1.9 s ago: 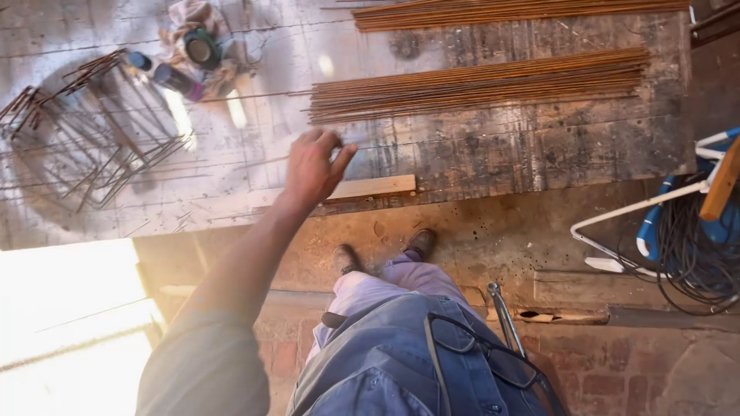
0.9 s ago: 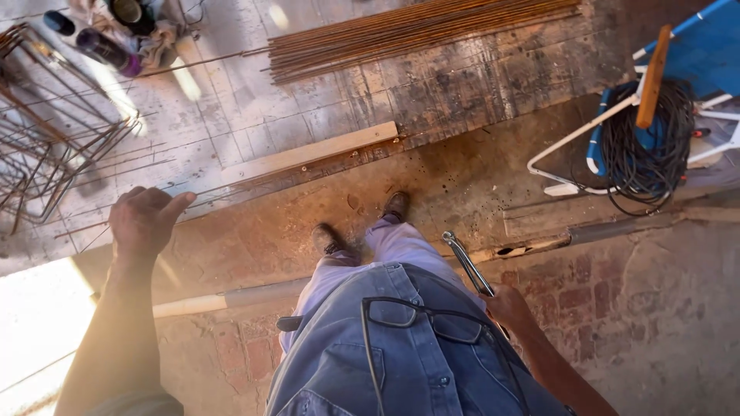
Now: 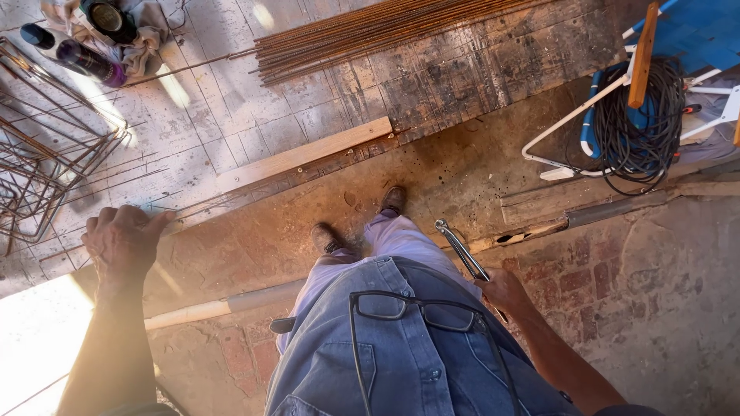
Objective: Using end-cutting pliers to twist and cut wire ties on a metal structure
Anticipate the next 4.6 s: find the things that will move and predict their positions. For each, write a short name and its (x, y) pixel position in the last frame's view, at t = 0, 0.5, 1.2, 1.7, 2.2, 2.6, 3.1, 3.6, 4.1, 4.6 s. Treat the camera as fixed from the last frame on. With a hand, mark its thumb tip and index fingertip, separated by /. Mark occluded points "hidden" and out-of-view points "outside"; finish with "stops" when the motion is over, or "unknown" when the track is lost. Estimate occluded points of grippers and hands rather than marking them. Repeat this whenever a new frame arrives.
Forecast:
steel end-cutting pliers: (465, 257) (474, 224) (469, 162) (455, 144) (445, 154) (418, 183) (385, 196) (375, 195) (415, 196) (446, 137)
thin rusty steel rod: (220, 199) (224, 195) (267, 180) (273, 172) (274, 169) (268, 177) (266, 181) (263, 183) (258, 184) (373, 47)
left hand: (172, 215)/(147, 223) (308, 173)/(284, 151) (328, 166)/(312, 140) (334, 156)/(313, 137) (335, 154)/(313, 140) (338, 155)/(315, 137) (331, 163)/(314, 141) (334, 159)/(316, 142) (338, 157)/(324, 148) (358, 95)/(365, 97)
right hand: (469, 279)/(481, 291) (479, 256)/(486, 267) (493, 169)/(476, 173) (483, 137)/(464, 153) (478, 176)/(476, 181) (423, 230)/(419, 229) (359, 228)/(360, 229) (340, 221)/(342, 222) (416, 217)/(412, 229) (446, 167)/(435, 168)

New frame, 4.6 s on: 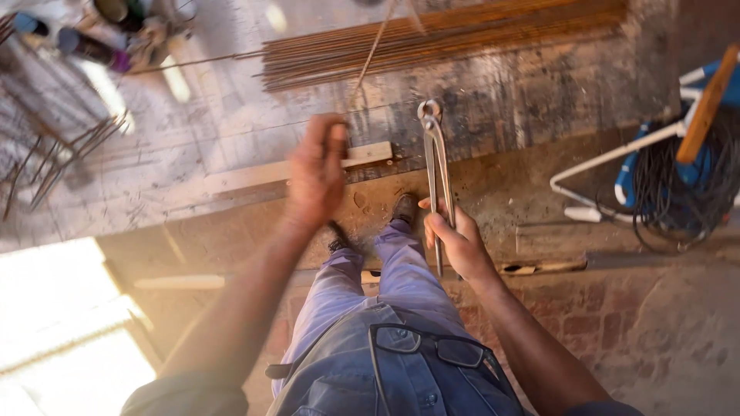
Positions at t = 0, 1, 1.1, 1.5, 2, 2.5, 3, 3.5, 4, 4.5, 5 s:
steel end-cutting pliers: (437, 179) (425, 110) (425, 109) (430, 110) (464, 169) (458, 176) (457, 176) (427, 206) (386, 226) (373, 221) (369, 218)
thin rusty steel rod: (362, 79) (339, 175) (342, 172) (350, 170) (366, 169) (367, 170) (368, 168) (360, 169) stops
left hand: (338, 128)/(346, 131) (283, 188)/(291, 192) (284, 186)/(291, 193) (285, 183)/(297, 199) stops
right hand: (430, 212)/(421, 209) (444, 153)/(446, 145) (444, 148)/(445, 141) (439, 154)/(443, 145) (489, 182)/(472, 182) (480, 176)/(466, 188) (477, 193)/(487, 202) (434, 254)/(436, 254) (358, 257)/(362, 256) (341, 249)/(346, 250) (333, 244)/(338, 245)

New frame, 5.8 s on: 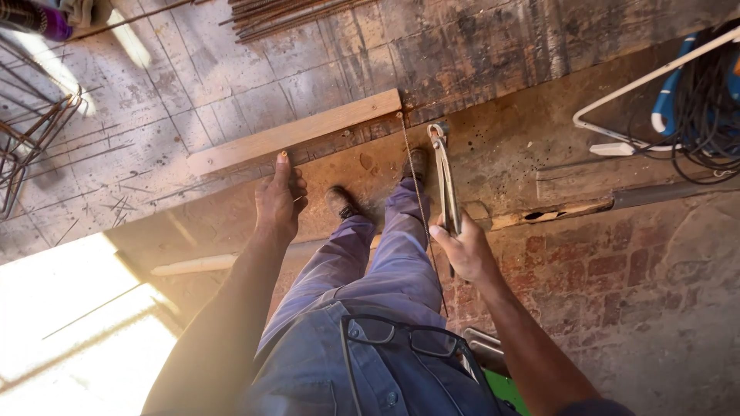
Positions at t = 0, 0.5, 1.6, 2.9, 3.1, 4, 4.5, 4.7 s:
steel end-cutting pliers: (445, 191) (468, 169) (479, 146) (423, 37) (433, 40) (497, 86) (480, 134) (472, 128)
thin rusty steel rod: (368, 121) (370, 125) (387, 129) (378, 123) (382, 122) stops
left hand: (283, 153)/(300, 173) (283, 159)/(293, 176) (358, 224)/(360, 197) (351, 166)/(376, 200) (351, 163)/(375, 192) (342, 136)/(370, 158) stops
right hand: (434, 231)/(438, 228) (443, 226)/(448, 215) (504, 206)/(503, 195) (461, 92)/(458, 86) (465, 99)/(464, 90) (518, 111)/(524, 126) (507, 140)/(485, 152) (498, 141)/(485, 153)

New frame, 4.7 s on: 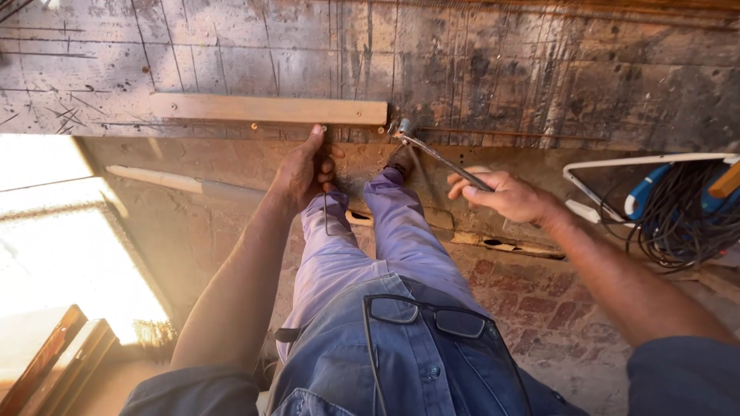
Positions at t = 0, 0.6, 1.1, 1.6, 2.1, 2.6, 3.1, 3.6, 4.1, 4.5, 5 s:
steel end-cutting pliers: (445, 168) (397, 128) (459, 170) (463, 172) (459, 168) (437, 189) (379, 205) (356, 197) (350, 188) (346, 185) (380, 213)
left hand: (318, 125)/(342, 154) (317, 125)/(342, 153) (318, 126)/(343, 155) (318, 126)/(343, 156) (316, 126)/(341, 157) (317, 126)/(343, 156) (319, 126)/(344, 157) (319, 125)/(342, 161) (319, 126)/(340, 163) (321, 129)/(339, 167) (318, 128)/(330, 169)
right hand: (463, 191)/(448, 194) (394, 150)/(378, 147) (480, 185)/(461, 178) (481, 177)/(460, 184) (500, 178)/(489, 213) (457, 242)/(459, 252) (349, 257)/(344, 264) (314, 237)/(305, 244) (303, 229)/(296, 235) (296, 223)/(287, 229) (350, 270)/(341, 258)

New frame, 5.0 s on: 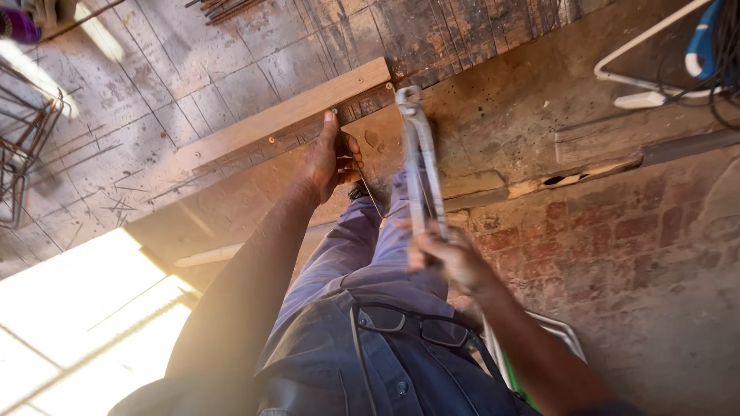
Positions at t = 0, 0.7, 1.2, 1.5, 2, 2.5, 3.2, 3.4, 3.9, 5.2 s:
steel end-cutting pliers: (422, 168) (481, 132) (427, 45) (385, 111) (398, 8) (392, 13) (481, 49) (500, 89) (487, 100) (429, 164)
thin rusty steel rod: (373, 92) (378, 95) (325, 176) (327, 147) (331, 137) (339, 145) (342, 143) (342, 140) (344, 143) (355, 140)
left hand: (327, 113)/(355, 150) (340, 114)/(354, 129) (242, 153)/(286, 161) (272, 174)/(307, 196) (265, 167)/(307, 177) (272, 163)/(314, 175) (268, 147)/(314, 171) (266, 147)/(310, 173) (268, 148)/(312, 173) (266, 147)/(308, 178)
right hand: (418, 236)/(403, 232) (469, 199)/(469, 193) (468, 136)/(469, 131) (422, 175)/(435, 165) (434, 68)/(438, 61) (435, 69)/(442, 61) (523, 84)/(520, 98) (561, 108)/(529, 109) (544, 96)/(512, 115) (434, 228)/(431, 239)

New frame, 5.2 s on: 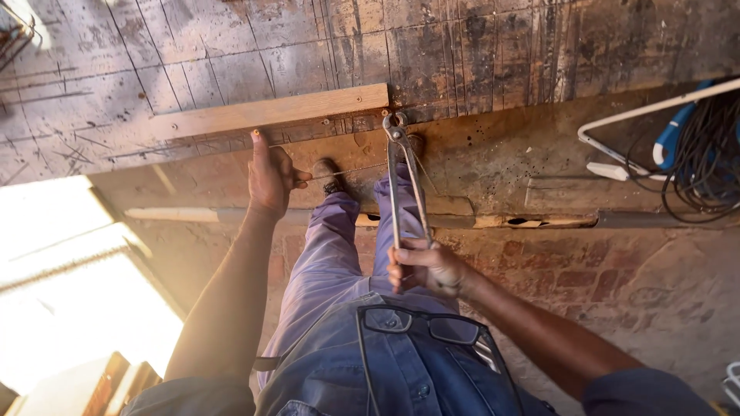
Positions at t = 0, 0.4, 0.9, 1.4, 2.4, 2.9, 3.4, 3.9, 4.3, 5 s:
steel end-cutting pliers: (405, 191) (380, 191) (362, 182) (370, 198) (429, 109) (428, 103) (432, 108) (435, 80) (383, 61) (412, 42)
thin rusty steel rod: (341, 150) (333, 152) (329, 152) (330, 154) (326, 149) (330, 152) (322, 151) (320, 178) (353, 175) (363, 186)
left hand: (251, 135)/(286, 174) (250, 134)/(286, 172) (250, 132)/(290, 164) (247, 134)/(284, 160) (299, 182)/(301, 179) (315, 175)/(309, 178) (276, 161)/(278, 169) (205, 192)/(308, 228) (300, 184)/(326, 172) (345, 139)/(360, 118)
right hand: (395, 252)/(389, 261) (350, 244)/(344, 253) (321, 234)/(315, 239) (348, 245)/(330, 235) (394, 167)/(402, 164) (391, 163)/(399, 164) (392, 160)/(403, 158) (406, 158)/(419, 141) (417, 149)/(413, 135) (415, 120)/(417, 111)

